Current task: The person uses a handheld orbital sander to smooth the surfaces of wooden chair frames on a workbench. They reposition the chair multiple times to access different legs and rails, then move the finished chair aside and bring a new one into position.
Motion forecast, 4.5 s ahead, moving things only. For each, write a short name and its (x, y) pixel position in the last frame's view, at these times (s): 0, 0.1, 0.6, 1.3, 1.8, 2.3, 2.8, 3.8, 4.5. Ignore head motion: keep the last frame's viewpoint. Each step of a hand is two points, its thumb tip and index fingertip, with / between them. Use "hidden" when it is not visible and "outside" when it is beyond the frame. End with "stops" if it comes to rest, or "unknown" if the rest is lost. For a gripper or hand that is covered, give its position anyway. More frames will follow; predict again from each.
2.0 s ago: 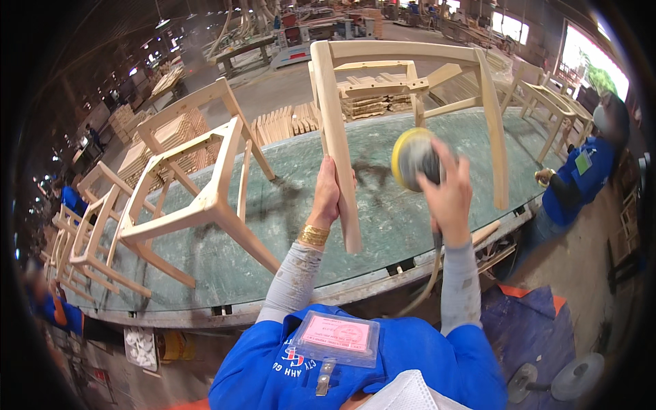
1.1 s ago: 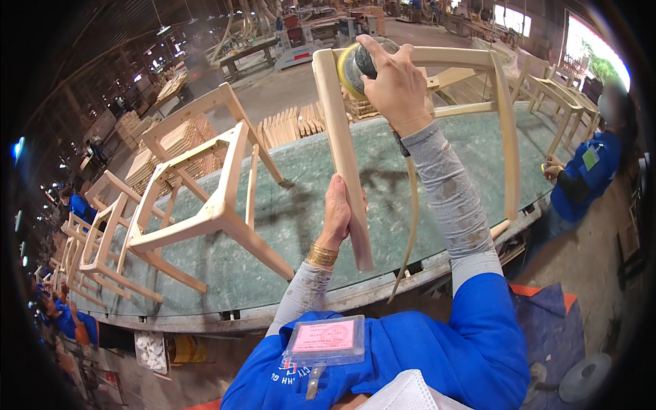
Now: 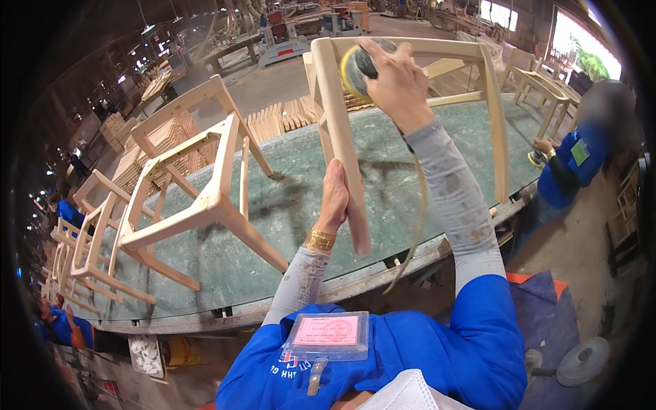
orbital sander with yellow pad: (366, 71) (377, 93) (448, 188) (347, 267) (344, 260) (342, 253) (339, 245) stops
wooden chair frame: (405, 102) (400, 98) (349, 97) (341, 96) (350, 96) (413, 97) (451, 102) (400, 78) (400, 78)
left hand: (335, 161)/(353, 166) (337, 156)/(354, 161) (350, 152)/(365, 145) (347, 141)/(364, 133) (349, 143)/(365, 135) (374, 198)/(359, 192) (415, 201)/(402, 191) (297, 259)/(276, 261) (262, 282)/(252, 275)
right hand: (371, 79)/(366, 40) (388, 98)/(384, 56) (458, 202)/(479, 167) (356, 269)/(353, 246) (424, 225)/(424, 216) (494, 166)/(499, 167) (501, 170)/(503, 169) (373, 164)/(369, 163) (340, 245)/(343, 223)

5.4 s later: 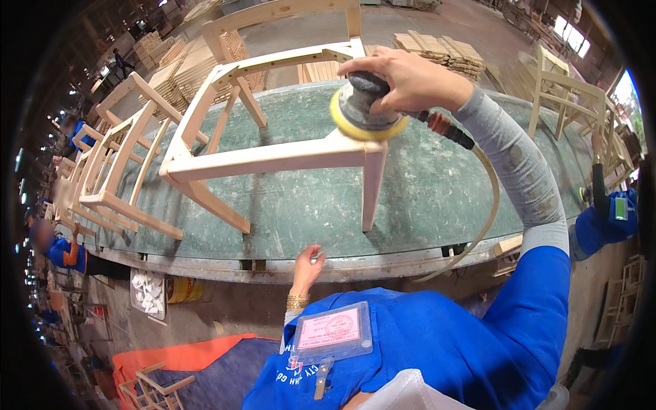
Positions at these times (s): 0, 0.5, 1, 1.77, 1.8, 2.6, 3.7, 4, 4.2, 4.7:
orbital sander with yellow pad: (368, 107) (384, 99) (383, 105) (436, 194) (434, 194) (467, 178) (443, 194) (431, 201) (421, 208) (404, 217)
wooden chair frame: (277, 113) (277, 113) (277, 113) (270, 118) (262, 121) (251, 107) (247, 94) (241, 91) (241, 84) (241, 91)
left hand: (325, 254)/(320, 246) (309, 250)/(304, 244) (335, 250)/(328, 242) (350, 214)/(343, 215) (341, 221)/(335, 223) (159, 249)/(185, 242) (143, 169)/(165, 182) (143, 166)/(163, 176) (142, 161)/(161, 169) (144, 164)/(163, 175)
right hand: (381, 107)/(344, 74) (396, 106)/(365, 67) (397, 107)/(376, 63) (428, 185)/(432, 164) (424, 180)/(429, 161) (394, 100)/(387, 108) (440, 199)/(452, 176) (428, 209)/(437, 183) (417, 214)/(423, 188) (400, 224)/(400, 195)

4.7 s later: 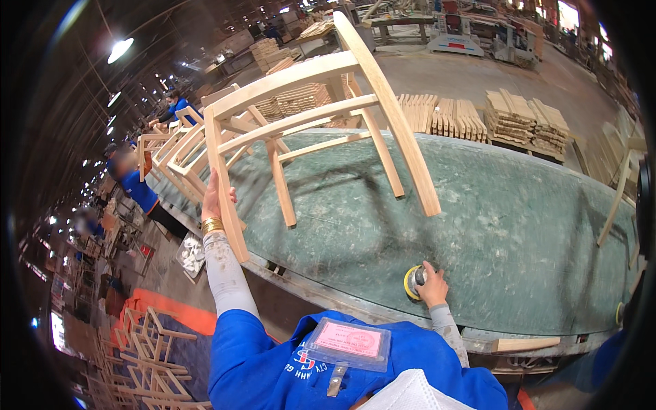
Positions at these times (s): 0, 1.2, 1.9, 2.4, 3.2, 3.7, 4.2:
orbital sander with yellow pad: (417, 282) (346, 72) (338, 30) (328, 30) (333, 30) (316, 3) outside
wooden chair frame: (313, 128) (308, 140) (305, 140) (299, 140) (297, 142) (298, 147) (304, 141)
left hand: (212, 167)/(226, 178) (214, 205)/(231, 214) (218, 203)/(234, 214) (223, 207)/(234, 217) (225, 213)/(235, 222) (227, 220)/(237, 229) (230, 218)/(237, 225)
right hand: (417, 288)/(426, 261) (391, 74)/(387, 34) (378, 27)/outside (375, 23)/outside (383, 28)/outside outside outside

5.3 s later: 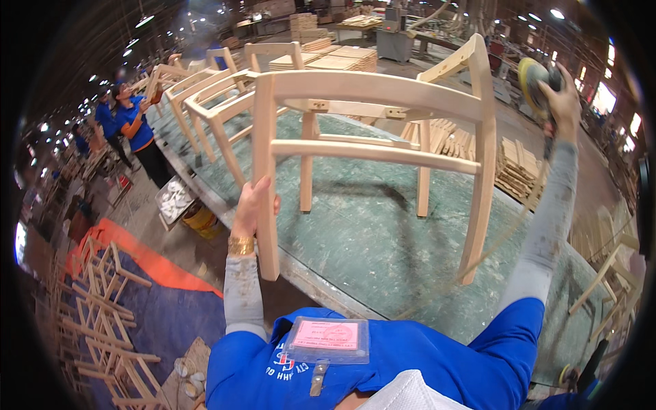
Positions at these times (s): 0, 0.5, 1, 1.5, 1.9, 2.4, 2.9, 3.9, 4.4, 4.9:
orbital sander with yellow pad: (539, 87) (520, 189) (376, 220) (361, 288) (370, 283) (381, 280) (380, 281) (372, 290) (366, 294) (366, 294)
wooden chair frame: (369, 138) (371, 129) (364, 127) (369, 134) (373, 136) (381, 136) (381, 123) (361, 118) (365, 126) (345, 128)
left hand: (269, 176)/(271, 184) (253, 144)/(274, 154) (265, 143)/(288, 153) (266, 141)/(292, 152) (263, 136)/(287, 144) (264, 134)/(285, 143) (269, 131)/(291, 141) (296, 127)/(324, 135) (303, 127)/(329, 135) (300, 129)/(315, 136)
right hand: (541, 79)/(556, 60) (519, 196)/(540, 164) (393, 233)/(415, 194) (363, 293)/(378, 271) (373, 286)/(383, 266) (384, 281)/(388, 264) (379, 282)/(389, 264) (378, 292)/(396, 276) (395, 258)/(399, 257) (363, 244)/(384, 236)

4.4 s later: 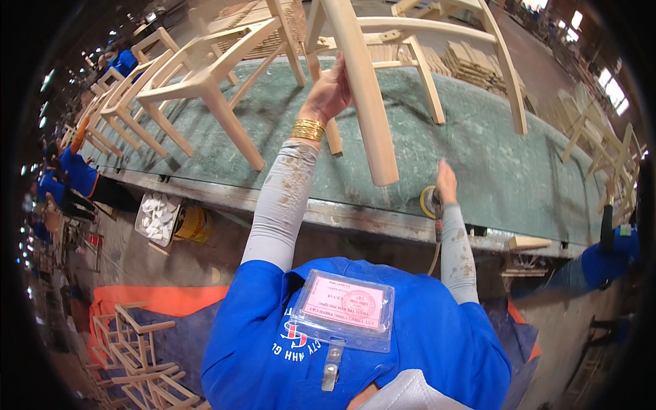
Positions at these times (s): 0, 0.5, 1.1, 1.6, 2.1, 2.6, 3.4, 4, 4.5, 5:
orbital sander with yellow pad: (432, 202) (432, 202) (435, 204) (373, 124) (382, 129) (396, 227) (390, 205) (389, 208) (391, 198) (401, 214)
wooden chair frame: (405, 41) (396, 44) (387, 43) (371, 35) (370, 35) (365, 56) (359, 50) stops
left hand: (333, 54)/(361, 57) (340, 54)/(358, 58) (343, 47)/(372, 61) (357, 49)/(383, 61) (357, 54)/(380, 65) (370, 70)/(391, 73) (382, 72)/(402, 75) (378, 66)/(400, 69) (380, 66)/(402, 68) (383, 70)/(405, 73)
right hand: (440, 159)/(437, 159) (421, 153)/(431, 141) (437, 214)/(454, 189) (385, 147)/(401, 105) (395, 150)/(409, 106) (393, 261)/(401, 234) (386, 233)/(391, 207) (385, 228)/(398, 207) (391, 219)/(417, 200) (400, 231)/(434, 217)

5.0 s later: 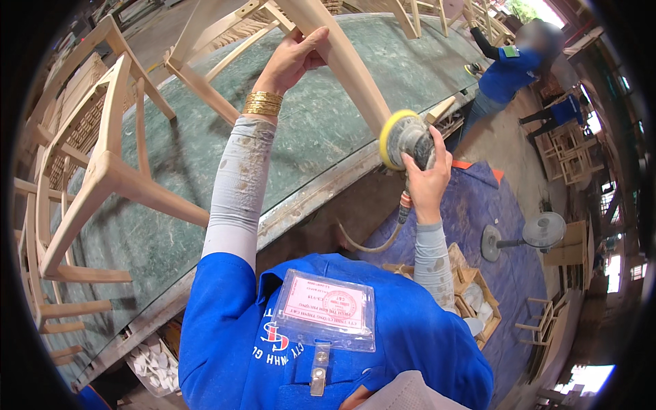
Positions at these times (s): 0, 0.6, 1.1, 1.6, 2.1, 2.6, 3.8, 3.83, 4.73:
orbital sander with yellow pad: (408, 141) (403, 186) (244, 197) (250, 190) (250, 190) (232, 121) (208, 129) (210, 143) (234, 167)
wooden chair frame: (275, 20) (266, 20) (270, 8) (280, 19) (308, 27) (314, 32) (309, 28) (311, 30) (333, 24)
left hand: (323, 30)/(327, 28) (317, 27)/(320, 26) (351, 39)/(347, 30) (359, 69)/(351, 56) (292, 17)/outside (301, 24)/outside (302, 21)/outside (303, 21)/outside (314, 26)/outside
right hand: (406, 156)/(432, 127) (404, 190)/(420, 163) (260, 202)/(251, 185) (374, 120)/(394, 97) (258, 200)/(248, 168) (235, 135)/(240, 104) (215, 144)/(201, 118) (218, 155)/(202, 131) (395, 90)/(424, 76)

